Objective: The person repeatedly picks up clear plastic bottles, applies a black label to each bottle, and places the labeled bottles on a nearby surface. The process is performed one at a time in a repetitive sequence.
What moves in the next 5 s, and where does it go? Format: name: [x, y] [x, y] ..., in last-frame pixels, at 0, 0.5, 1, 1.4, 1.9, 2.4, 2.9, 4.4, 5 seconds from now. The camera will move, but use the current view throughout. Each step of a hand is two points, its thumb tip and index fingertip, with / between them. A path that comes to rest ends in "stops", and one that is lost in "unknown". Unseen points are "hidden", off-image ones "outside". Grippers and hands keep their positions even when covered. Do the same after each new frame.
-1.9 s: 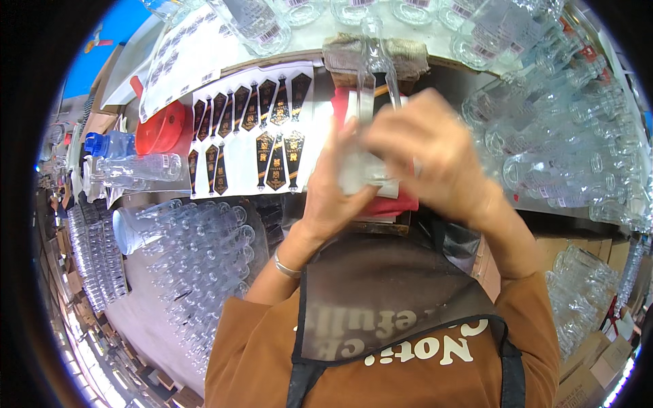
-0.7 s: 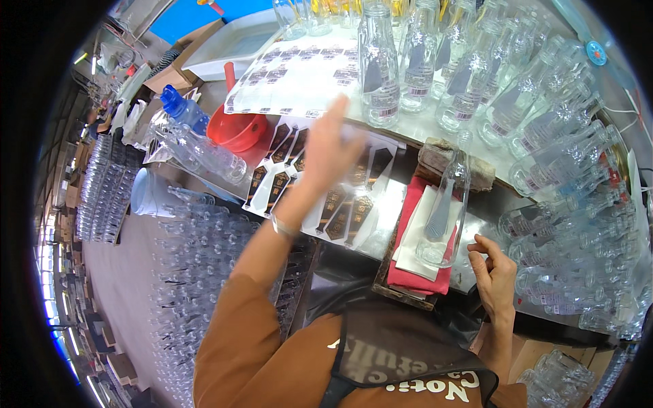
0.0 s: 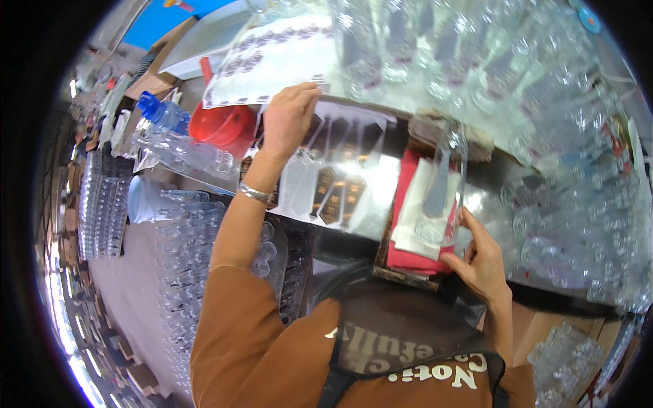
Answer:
clear bottle: [442, 191] [442, 171] [438, 175] [437, 177] [440, 178] stops
black scraper card: [476, 259] [472, 259] [467, 260] [460, 250] [462, 257] [460, 256] [478, 204] [482, 151] [450, 157]
clear barcode label: [317, 84] [449, 181] [448, 195] [445, 195] [445, 195] [444, 194] [448, 196] [444, 194] [450, 197]
left hand: [316, 99]/[318, 90] [434, 235]/[448, 192] [433, 207]/[451, 170] [436, 208]/[454, 171] [436, 203]/[452, 169] [434, 202]/[450, 167] [434, 203]/[451, 168] [417, 242]/[404, 169] [423, 243]/[407, 172]
right hand: [447, 255]/[464, 207] [439, 244]/[460, 202] [462, 206]/[457, 187] [452, 188]/[448, 176] [449, 205]/[450, 184] [447, 204]/[452, 182] [489, 195]/[483, 185] [481, 162]/[482, 146] [460, 160]/[461, 146]

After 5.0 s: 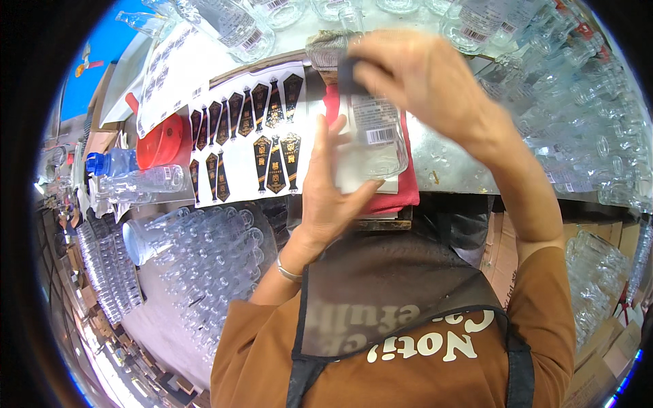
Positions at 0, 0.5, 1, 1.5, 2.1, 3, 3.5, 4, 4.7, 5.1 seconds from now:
clear bottle: [372, 107] [366, 102] [414, 133] [603, 245] [611, 180] hidden hidden hidden hidden hidden
clear bottle: hidden hidden hidden hidden hidden [625, 238] [359, 102] [368, 98] [369, 103] [369, 103]
black scraper card: [355, 74] [366, 175] [458, 156] [604, 278] [616, 191] [622, 283] [424, 206] [417, 196] [460, 187] [469, 199]
clear barcode label: [377, 119] [370, 120] [413, 154] hidden hidden hidden hidden hidden hidden hidden
left hand: [375, 181]/[320, 112] [336, 171]/[293, 108] [378, 127]/[363, 81] [406, 164]/[397, 98] [421, 146]/[427, 103] [440, 175]/[444, 124] [361, 124]/[345, 97] [368, 142]/[345, 103] [271, 207]/[241, 186] [233, 187]/[238, 182]
right hand: [368, 73]/[364, 58] [391, 168]/[381, 162] [412, 68]/[410, 30] [631, 234]/[631, 230] [631, 164]/[633, 171] [648, 233]/outside [392, 150]/[397, 103] [392, 139]/[388, 115] [446, 132]/[434, 121] [457, 142]/[446, 133]

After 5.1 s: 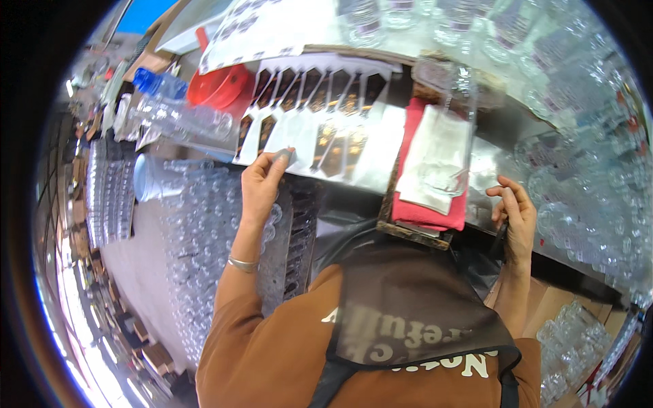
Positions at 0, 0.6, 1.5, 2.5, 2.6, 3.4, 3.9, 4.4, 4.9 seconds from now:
black scraper card: [499, 240] [492, 227] [475, 168] [466, 220] [466, 221] [478, 213] [501, 179] [496, 170] [486, 110]
black and gold tie-shaped label: [283, 156] [461, 137] [453, 143] [450, 138] [450, 138] [450, 138] [451, 139] [454, 142] [451, 145]
left hand: [286, 154]/[291, 152] [450, 183]/[452, 176] [452, 142]/[456, 95] [438, 154]/[424, 111] [439, 154]/[424, 111] [437, 153]/[423, 112] [444, 175]/[422, 110] [453, 132]/[459, 88] [447, 131]/[438, 71]
right hand: [505, 187]/[496, 176] [495, 174]/[487, 162] [465, 95]/[461, 103] [457, 160]/[457, 145] [457, 160]/[457, 145] [482, 150]/[457, 146] [529, 151]/[505, 145] [513, 156]/[504, 143] [487, 110]/[483, 84]

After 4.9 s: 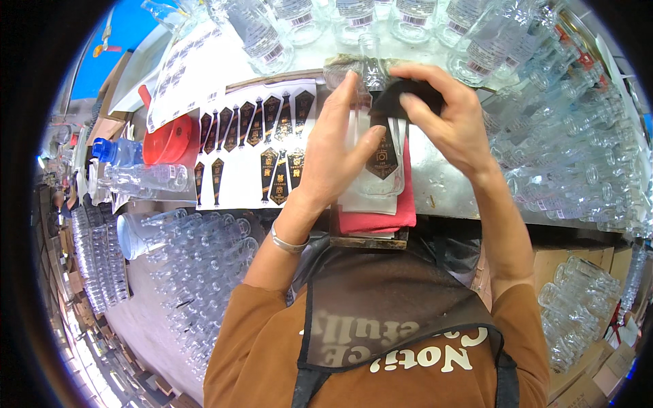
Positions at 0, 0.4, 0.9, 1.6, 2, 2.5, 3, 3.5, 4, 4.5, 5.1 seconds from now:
black scraper card: [406, 99] [396, 56] [394, 67] [435, 91] [398, 85] [391, 64] [381, 160] [399, 129] [406, 103] [412, 78] [426, 106]
black and gold tie-shaped label: [381, 145] [384, 143] [382, 143] [381, 138] [383, 141] [387, 137] [379, 134] [383, 140] [385, 126] [383, 141] [379, 140]
left hand: [376, 132]/[351, 75] [382, 132]/[345, 72] [379, 131]/[346, 70] [378, 80]/[356, 88] [338, 78]/[356, 89] [344, 145]/[326, 104] [370, 197]/[339, 126] [377, 197]/[347, 129] [378, 200]/[338, 126] [338, 128]/[332, 99] [362, 78]/[375, 100]
right hand: [407, 99]/[397, 73] [404, 56]/[391, 32] [402, 64]/[396, 38] [442, 84]/[442, 61] [405, 82]/[390, 52] [396, 77]/[386, 62] [408, 178]/[400, 167] [405, 131]/[398, 108] [368, 204]/[370, 199] [414, 83]/[410, 64] [436, 94]/[430, 80]

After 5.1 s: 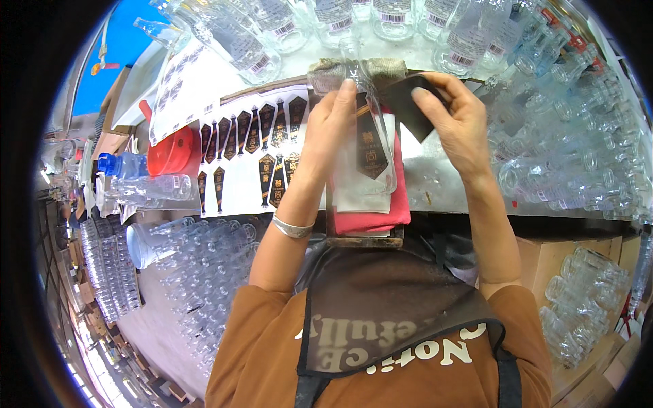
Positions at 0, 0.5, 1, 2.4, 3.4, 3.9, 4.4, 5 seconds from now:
clear bottle: [368, 124] [367, 128] [370, 128] [384, 130] [367, 123] [368, 122] [367, 126] [369, 127]
black scraper card: [410, 104] [364, 92] [371, 129] [441, 200] [421, 193] [411, 189] [411, 193] [431, 138]
clear barcode label: hidden hidden hidden [190, 112] [366, 135] [366, 135] [367, 141] [369, 143]
left hand: [347, 81]/[364, 101] [328, 118]/[326, 104] [383, 189]/[334, 127] [206, 115]/[191, 99] [365, 164]/[368, 121] [358, 146]/[355, 105] [365, 154]/[360, 112] [366, 155]/[363, 114]
right hand: [418, 91]/[413, 77] [373, 96]/[358, 77] [396, 140]/[383, 125] [431, 150]/[432, 134] [381, 196]/[395, 139] [381, 134]/[382, 117] [376, 149]/[383, 122] [445, 111]/[427, 111]

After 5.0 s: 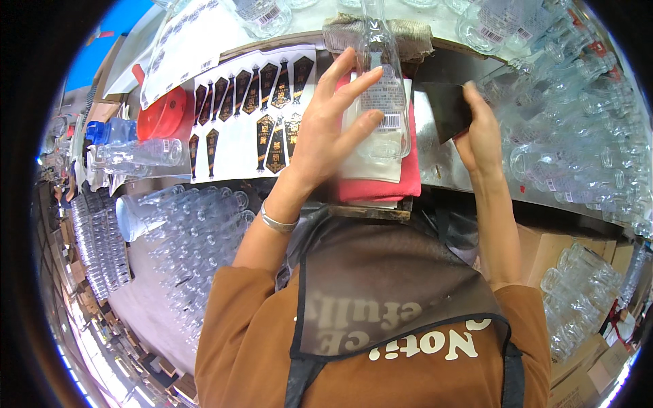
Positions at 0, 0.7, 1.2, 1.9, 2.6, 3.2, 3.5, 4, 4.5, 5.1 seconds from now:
clear bottle: [384, 90] [393, 91] [387, 87] [378, 91] [383, 90] [390, 108] [524, 191] [598, 234] [651, 267] [618, 157]
black scraper card: [447, 109] [375, 50] [390, 86] [406, 131] [437, 72] [557, 180] [581, 216] [599, 255] [639, 296] [630, 178]
clear barcode label: [385, 104] [395, 101] [388, 100] [378, 105] [384, 105] [410, 131] [530, 186] [594, 234] hidden hidden
left hand: [379, 117]/[382, 73] [388, 158]/[338, 82] [374, 156]/[314, 86] [362, 160]/[326, 90] [371, 162]/[331, 93] [378, 98]/[366, 58] [417, 182]/[399, 79] [430, 148]/[428, 88] [430, 143]/[433, 92] [414, 143]/[418, 95]
right hand: [466, 83]/[445, 81] [393, 48]/[376, 24] [385, 154]/[360, 144] [425, 131]/[411, 114] [425, 76]/[419, 56] [429, 39]/[430, 20] [566, 201]/[576, 173] [624, 232]/[623, 237] unknown

